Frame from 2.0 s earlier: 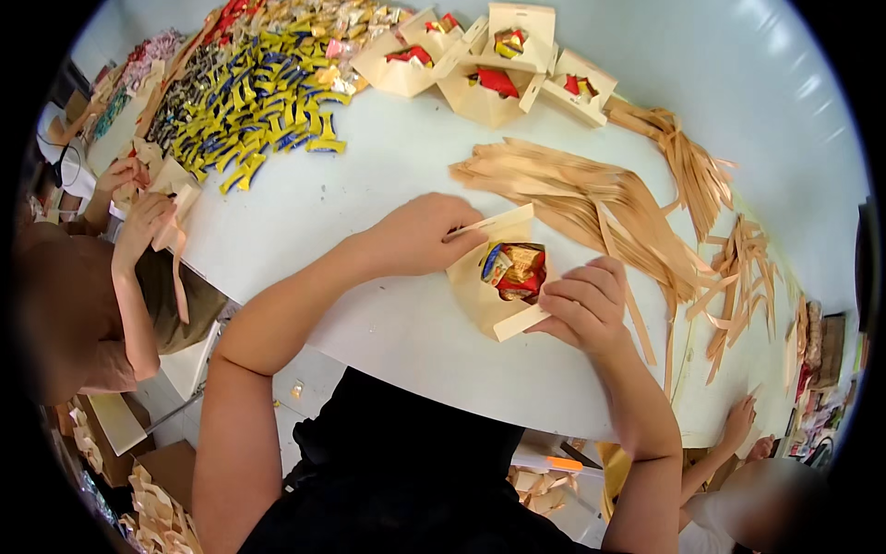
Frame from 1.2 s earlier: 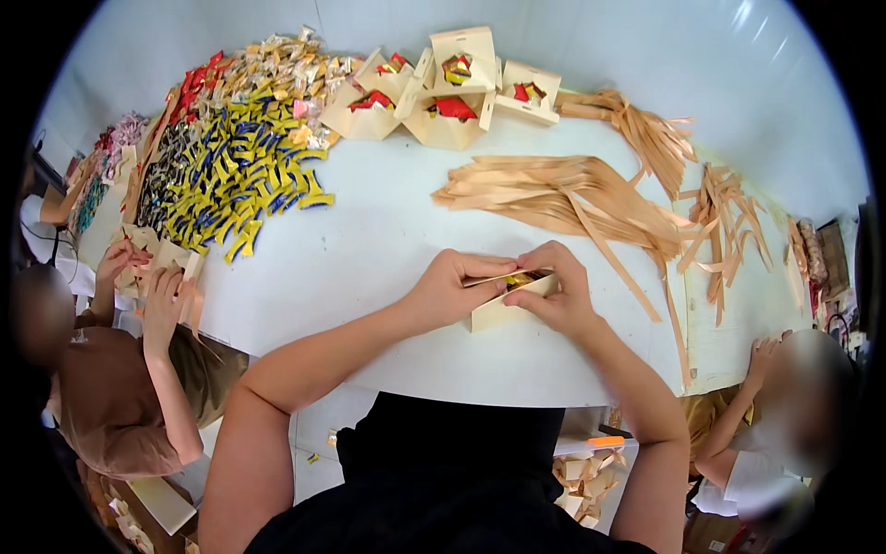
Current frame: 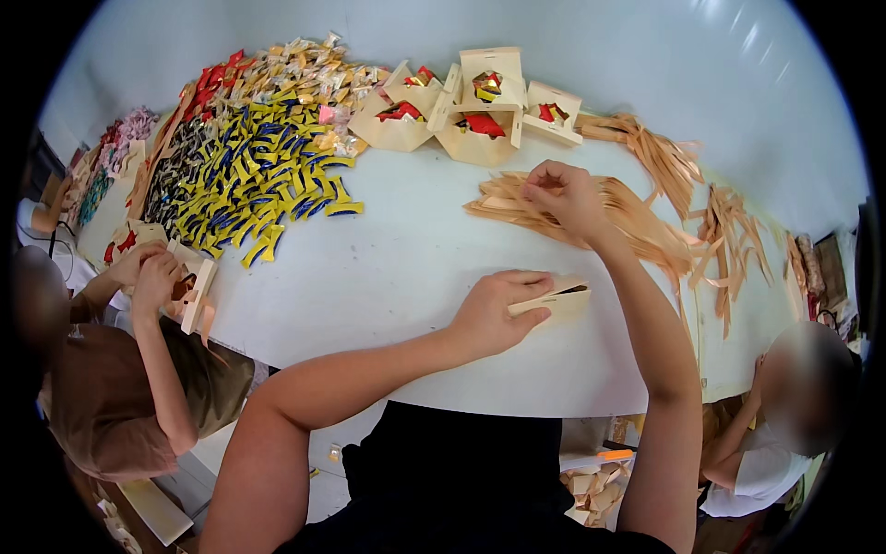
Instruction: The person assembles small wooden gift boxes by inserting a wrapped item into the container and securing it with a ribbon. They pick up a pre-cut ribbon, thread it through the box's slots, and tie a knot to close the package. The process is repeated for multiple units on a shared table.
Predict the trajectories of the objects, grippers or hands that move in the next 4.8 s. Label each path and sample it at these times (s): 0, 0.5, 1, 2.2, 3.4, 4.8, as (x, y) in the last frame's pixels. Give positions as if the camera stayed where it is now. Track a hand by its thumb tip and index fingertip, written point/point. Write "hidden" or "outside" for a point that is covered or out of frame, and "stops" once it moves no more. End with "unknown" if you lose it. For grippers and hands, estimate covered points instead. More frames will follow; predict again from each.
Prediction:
cream gift box with candy: (556, 301) (568, 303) (562, 280) (559, 277) (576, 303) (589, 311)
peach satin ribbon: (543, 191) (667, 167) (570, 322) (574, 381) (547, 276) (588, 272)
left hand: (545, 314)/(552, 281) (540, 309)/(542, 278) (525, 282)/(522, 256) (527, 282)/(520, 252) (443, 191)/(446, 194) (581, 239)/(582, 246)
right hand: (530, 187)/(531, 190) (749, 86)/(734, 90) (574, 300)/(579, 308) (544, 274)/(537, 284) (554, 277)/(571, 293) (613, 262)/(612, 276)

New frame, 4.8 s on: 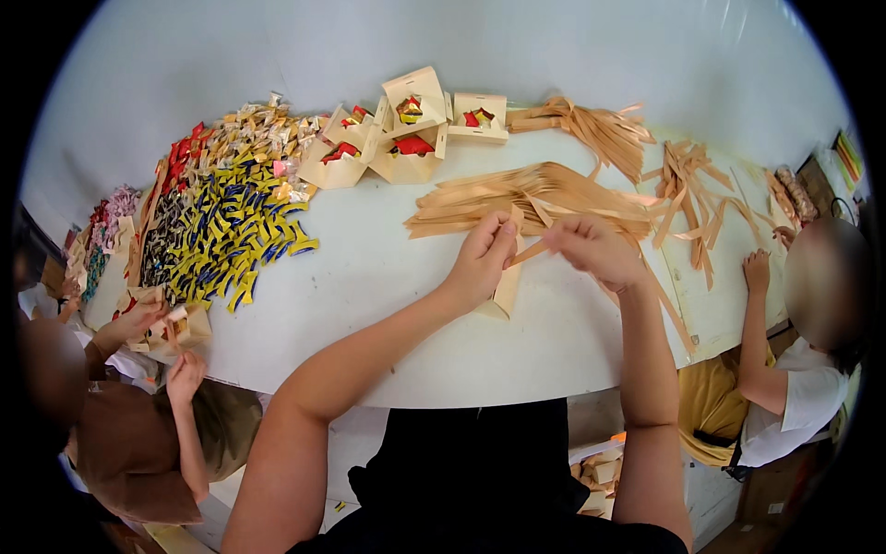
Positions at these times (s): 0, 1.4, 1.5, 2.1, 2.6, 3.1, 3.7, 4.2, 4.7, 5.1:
cream gift box with candy: (503, 284) (503, 284) (503, 284) (503, 284) (503, 284) (488, 254) (479, 257) (500, 255) (500, 267) (496, 291)
peach satin ribbon: (526, 253) (512, 260) (509, 269) (518, 237) (504, 238) (501, 236) (484, 232) (501, 230) (497, 240) (508, 248)
left hand: (512, 224)/(516, 231) (516, 240)/(524, 252) (511, 240)/(520, 250) (514, 245)/(520, 240) (474, 224)/(497, 230) (436, 211)/(437, 220) (441, 221)/(457, 177) (483, 238)/(489, 231) (495, 234)/(502, 235) (496, 243)/(503, 234)
right hand: (547, 238)/(552, 252) (517, 261)/(515, 238) (522, 264)/(513, 237) (521, 228)/(525, 240) (540, 208)/(534, 224) (550, 195)/(545, 238) (484, 243)/(496, 236) (518, 232)/(520, 232) (513, 237)/(515, 242) (513, 243)/(524, 267)

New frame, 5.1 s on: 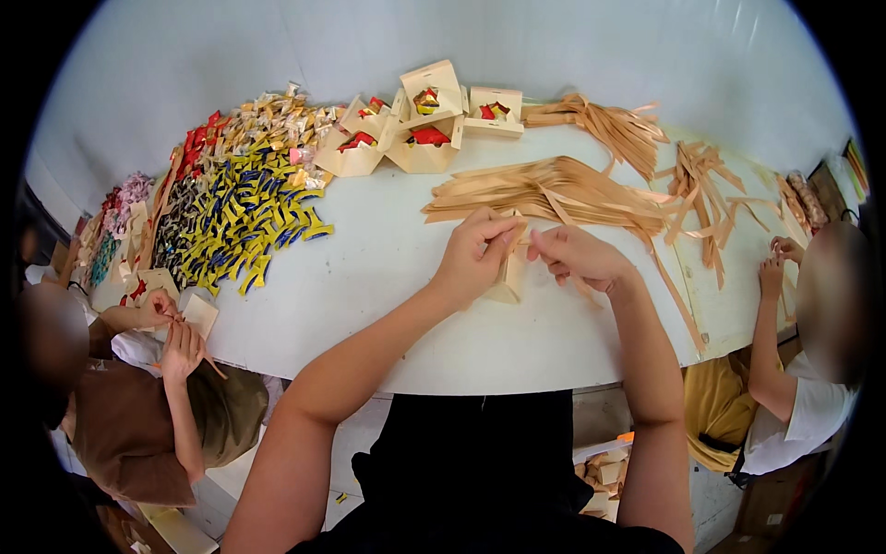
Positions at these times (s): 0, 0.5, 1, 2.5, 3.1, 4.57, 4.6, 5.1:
cream gift box with candy: (508, 270) (508, 270) (508, 270) (504, 266) (502, 307) hidden hidden hidden
cream gift box with ribbon bow: hidden hidden hidden (421, 184) (480, 195) hidden hidden hidden
left hand: (511, 233)/(519, 224) (522, 247)/(501, 230) (506, 225)/(499, 216) (447, 179)/(399, 156) (470, 216)/(457, 182) (486, 206)/(475, 231) (487, 206)/(476, 231) (473, 196)/(474, 218)
right hand: (528, 233)/(539, 257) (532, 224)/(534, 238) (525, 248)/(523, 245) (537, 241)/(519, 219) (515, 283)/(515, 274) (685, 429)/(693, 404) (676, 413)/(686, 387) (440, 130)/(428, 121)

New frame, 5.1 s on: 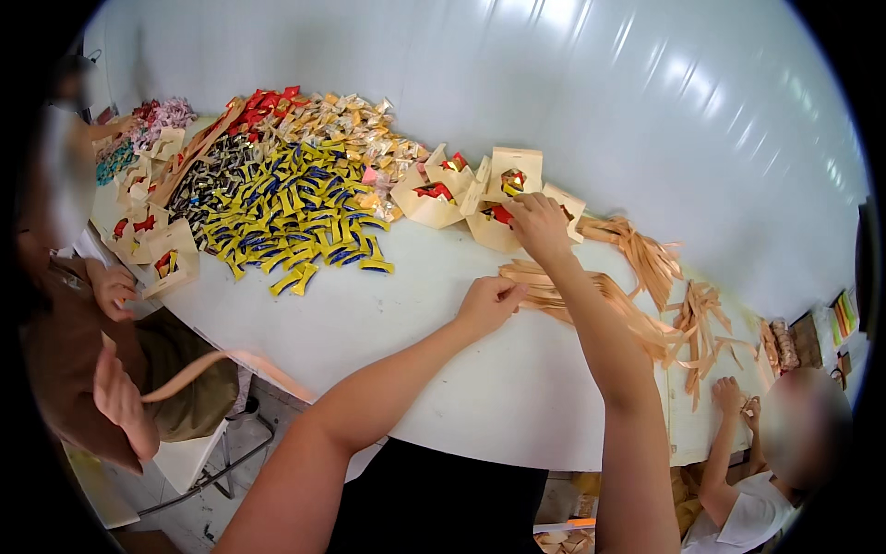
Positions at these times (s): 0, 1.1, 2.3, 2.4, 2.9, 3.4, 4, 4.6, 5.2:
cream gift box with candy: (515, 177) (520, 324) (540, 354) (541, 353) (543, 346) (541, 327) (527, 313) (533, 328) (492, 283)
peach satin ribbon: (607, 361) (607, 361) (607, 361) (607, 361) (608, 358) (609, 356) (708, 307) (706, 308) (618, 322)
left hand: (526, 286)/(517, 305) (510, 265)/(518, 283) (554, 359)/(555, 337) (554, 358)/(556, 338) (551, 346)/(550, 331) (548, 324)/(545, 291) (534, 313)/(528, 291) (538, 329)/(537, 302) (504, 280)/(492, 268)
right hand: (513, 216)/(508, 203) (554, 362)/(552, 356) (553, 340)/(559, 339) (554, 338)/(560, 337) (574, 320)/(571, 318) (630, 405)/(636, 410) (764, 295)/(747, 280) (802, 290)/(796, 292) (700, 290)/(690, 303)

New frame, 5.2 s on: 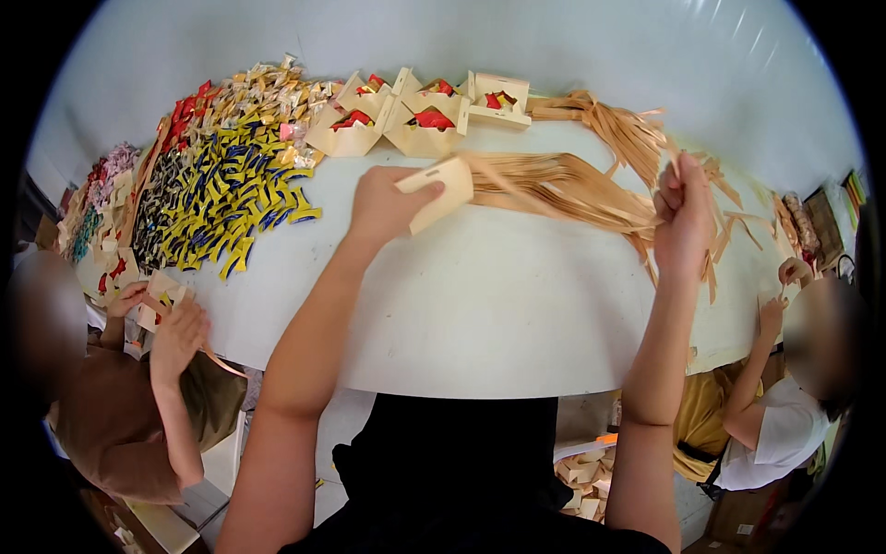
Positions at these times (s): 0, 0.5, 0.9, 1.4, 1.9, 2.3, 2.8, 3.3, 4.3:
cream gift box with candy: (438, 194) (472, 175) (488, 201) (496, 198) (536, 233) (509, 222) (499, 216) (488, 210) (504, 247)
peach satin ribbon: (581, 208) (513, 306) (487, 331) (612, 338) (400, 359) (427, 338) (466, 362) (582, 423) (533, 351)
left hand: (440, 188)/(428, 178) (469, 177)/(455, 160) (489, 209)/(477, 186) (498, 203)/(486, 181) (535, 241)/(534, 204) (509, 226)/(506, 201) (480, 222)/(478, 191) (488, 212)/(482, 193) (504, 237)/(502, 223)
right hand: (686, 152)/(676, 171) (516, 429)/(526, 428) (521, 509)/(524, 505) (761, 491)/(756, 468) (284, 492)/(290, 495) (313, 458)/(321, 465) (244, 508)/(271, 503) (708, 87)/(678, 115) (515, 227)/(511, 236)

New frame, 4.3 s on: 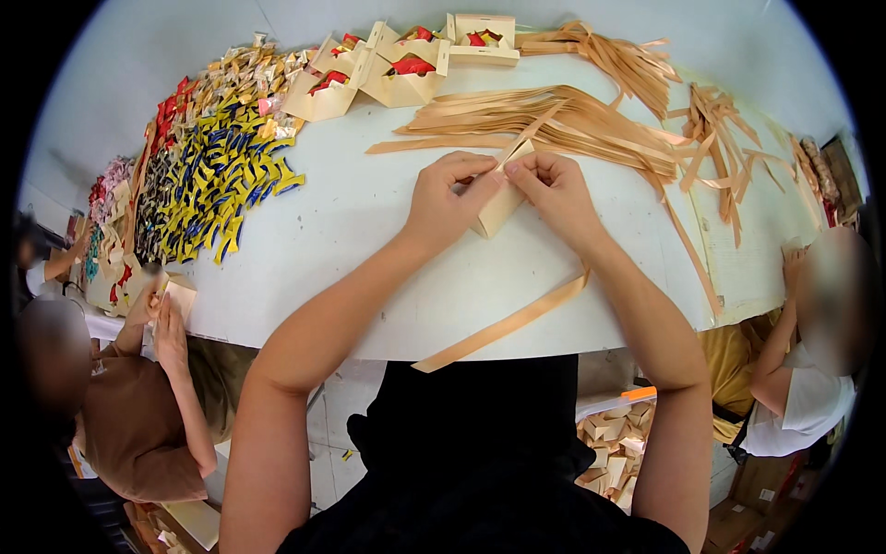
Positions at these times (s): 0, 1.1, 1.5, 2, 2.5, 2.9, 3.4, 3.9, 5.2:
cream gift box with candy: (500, 191) (496, 193) (498, 194) (495, 197) (496, 199) (507, 188) (507, 193) (501, 195) (501, 228)
peach satin ribbon: (540, 305) (545, 304) (546, 306) (535, 314) (548, 310) (491, 166) (503, 173) (492, 169) (522, 135)
left hand: (498, 180)/(496, 166) (482, 170)/(489, 176) (481, 171)/(490, 179) (483, 169)/(489, 176) (484, 163)/(484, 169) (371, 119)/(378, 127) (494, 155)/(491, 177) (486, 155)/(483, 168) (516, 163)/(522, 166)
right hand: (509, 168)/(507, 179) (510, 179)/(512, 185) (511, 176)/(511, 183) (504, 175)/(507, 183) (495, 169)/(512, 186) (504, 180)/(534, 190) (499, 178)/(525, 193) (494, 178)/(518, 192) (547, 122)/(526, 145)

